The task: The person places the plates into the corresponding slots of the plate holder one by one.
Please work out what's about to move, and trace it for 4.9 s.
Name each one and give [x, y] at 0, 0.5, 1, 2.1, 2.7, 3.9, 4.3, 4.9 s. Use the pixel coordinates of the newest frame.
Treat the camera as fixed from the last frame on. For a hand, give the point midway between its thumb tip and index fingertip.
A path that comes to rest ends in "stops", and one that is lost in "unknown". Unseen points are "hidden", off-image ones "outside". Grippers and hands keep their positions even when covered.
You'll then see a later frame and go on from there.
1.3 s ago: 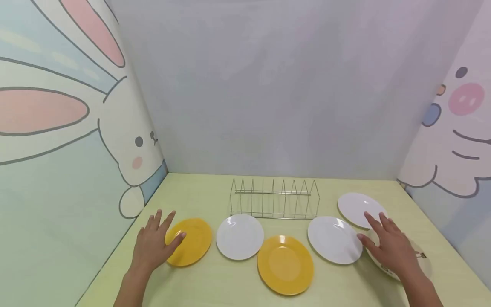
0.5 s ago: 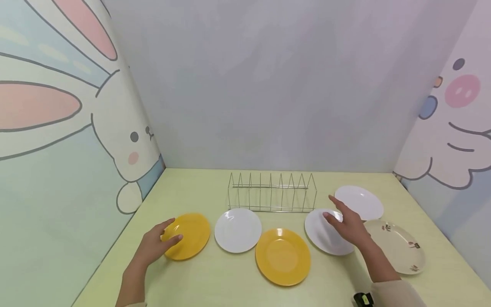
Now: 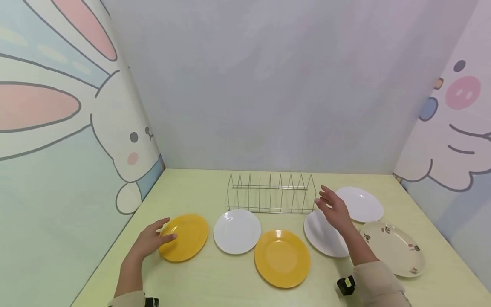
small yellow plate: [184, 237] [183, 238] [182, 238] [183, 237] [183, 238] [188, 215] [192, 205] [197, 192]
left hand: [170, 231] [164, 235] [162, 239] [161, 239] [161, 238] [164, 216] [168, 208] [175, 200]
right hand: [322, 194] [317, 184] stops

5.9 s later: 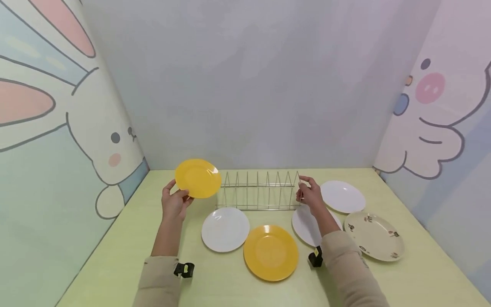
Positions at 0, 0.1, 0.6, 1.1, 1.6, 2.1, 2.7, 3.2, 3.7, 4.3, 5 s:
small yellow plate: [198, 178] [200, 177] [203, 175] [204, 176] [206, 177] [213, 178] [223, 184] [225, 184] [229, 181] stops
left hand: [179, 186] [181, 186] [188, 181] [191, 177] [196, 176] [204, 176] [214, 181] [217, 186] [217, 195] [215, 209] [210, 219]

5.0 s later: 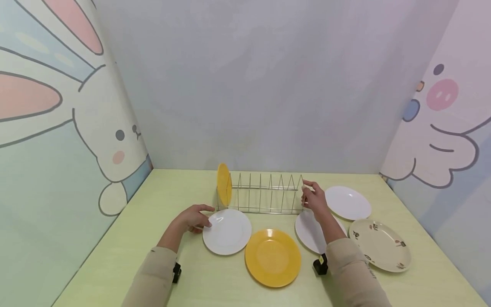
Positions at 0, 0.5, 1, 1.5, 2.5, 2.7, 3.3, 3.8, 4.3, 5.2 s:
small white plate: [227, 232] [227, 233] [225, 231] [223, 220] [221, 195] [220, 191] [214, 178] [217, 174] [225, 177] [232, 185]
left hand: [211, 220] [209, 223] [207, 221] [203, 212] [200, 197] [200, 194] [195, 186] [203, 182] [214, 185] [225, 189]

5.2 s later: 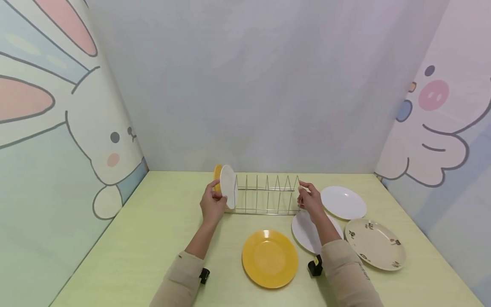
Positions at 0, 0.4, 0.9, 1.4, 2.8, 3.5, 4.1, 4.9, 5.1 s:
large yellow plate: [270, 258] [270, 258] [270, 258] [270, 258] [266, 257] [256, 219] [244, 197] [227, 175] [227, 174]
left hand: [221, 190] [222, 190] [231, 209] [243, 224] [251, 238] [235, 212] [223, 199] [212, 187] [213, 187]

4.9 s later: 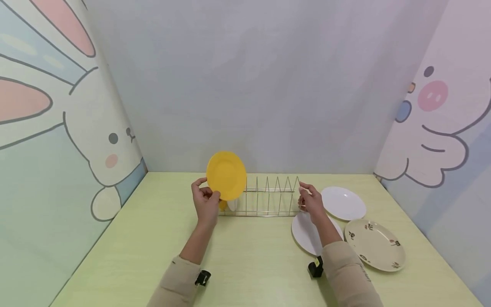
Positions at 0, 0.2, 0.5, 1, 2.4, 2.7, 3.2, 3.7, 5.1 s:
large yellow plate: [226, 176] [227, 175] [231, 178] [237, 185] [241, 188] stops
left hand: [211, 188] [213, 188] [220, 189] [230, 192] [226, 195] [218, 196] [210, 193] [212, 191] [212, 188]
right hand: [301, 186] [302, 186] [302, 186] [302, 186] [305, 188] [303, 195] [304, 211] [303, 222] [304, 244]

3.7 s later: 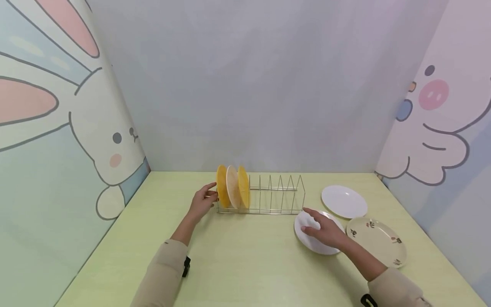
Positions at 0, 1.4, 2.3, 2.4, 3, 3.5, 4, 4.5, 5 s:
large white plate: [318, 233] [321, 229] [324, 217] [325, 219] [322, 211] [298, 201] [278, 187] [266, 177] [260, 176]
right hand: [305, 220] [306, 242] [328, 213] [332, 210] [334, 205] [312, 200] [292, 190] [277, 182] [265, 184]

